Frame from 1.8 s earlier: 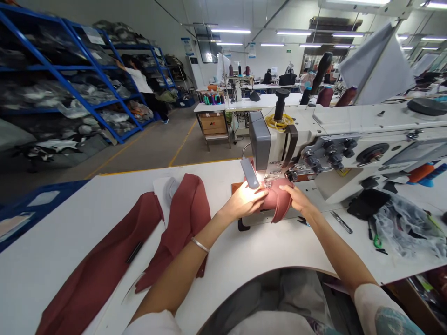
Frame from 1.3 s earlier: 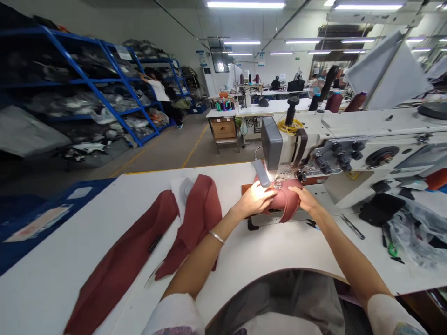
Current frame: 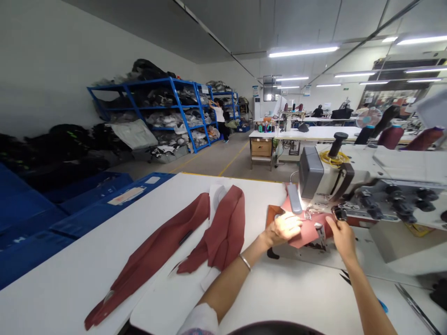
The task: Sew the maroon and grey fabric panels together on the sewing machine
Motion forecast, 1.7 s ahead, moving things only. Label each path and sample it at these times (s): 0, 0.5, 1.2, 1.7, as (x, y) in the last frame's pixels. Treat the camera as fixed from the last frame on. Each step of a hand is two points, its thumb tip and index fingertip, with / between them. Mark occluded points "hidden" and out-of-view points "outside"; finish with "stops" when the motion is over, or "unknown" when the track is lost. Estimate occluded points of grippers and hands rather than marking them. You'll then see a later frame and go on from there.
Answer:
maroon fabric panel: (307, 228) (287, 209) stops
maroon and grey fabric panel: (227, 228) (226, 235) (294, 290) (332, 296)
left hand: (295, 225)/(299, 230) (246, 222)/(243, 213) outside (312, 231)/(315, 234)
right hand: (327, 219)/(330, 227) (331, 242)/(332, 240) (301, 234)/(289, 244) (335, 248)/(331, 240)

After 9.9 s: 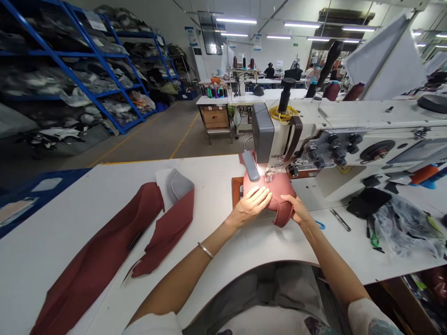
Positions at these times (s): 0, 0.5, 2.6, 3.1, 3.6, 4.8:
maroon and grey fabric panel: (275, 193) (276, 193) (253, 174) (242, 177) (242, 177) hidden
maroon and grey fabric panel: (170, 228) (170, 228) (170, 228) (242, 241) (266, 243) (267, 235)
left hand: (262, 204)/(273, 197) (267, 201)/(270, 191) (242, 192)/(249, 186) (233, 240)/(230, 226) (251, 257)/(254, 242) (278, 232)/(276, 204)
right hand: (282, 196)/(281, 187) (281, 188)/(279, 184) (281, 184)/(280, 184) (256, 220)/(247, 236) (266, 214)/(273, 213) (277, 193)/(280, 197)

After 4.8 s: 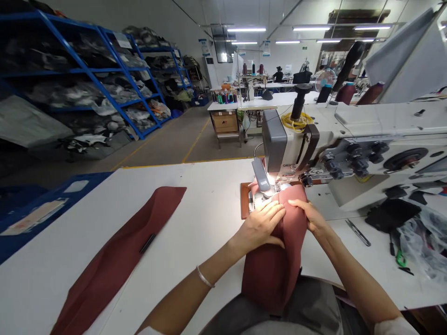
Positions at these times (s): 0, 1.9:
left hand: (290, 246)/(288, 215) (281, 208)/(281, 204)

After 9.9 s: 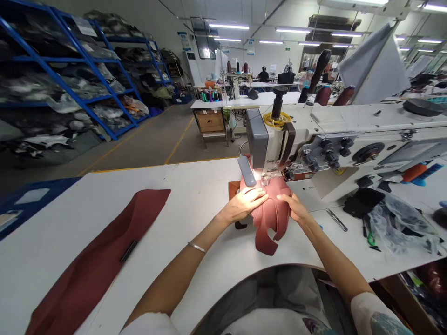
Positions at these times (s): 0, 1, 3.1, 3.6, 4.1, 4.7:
maroon and grey fabric panel: (271, 209) (269, 202) (252, 171) stops
maroon and grey fabric panel: (105, 258) (105, 258) (34, 326) (217, 301) (251, 301) (249, 267)
blue thread snips: (310, 223) (310, 223) (310, 223) (283, 237) (305, 223) (305, 199)
left hand: (256, 201)/(271, 199) (259, 194)/(267, 191) (134, 256)/(145, 245) (230, 269)/(233, 258) (250, 278)/(253, 271) (242, 284)/(236, 262)
right hand: (278, 197)/(276, 189) (278, 186)/(278, 186) unknown

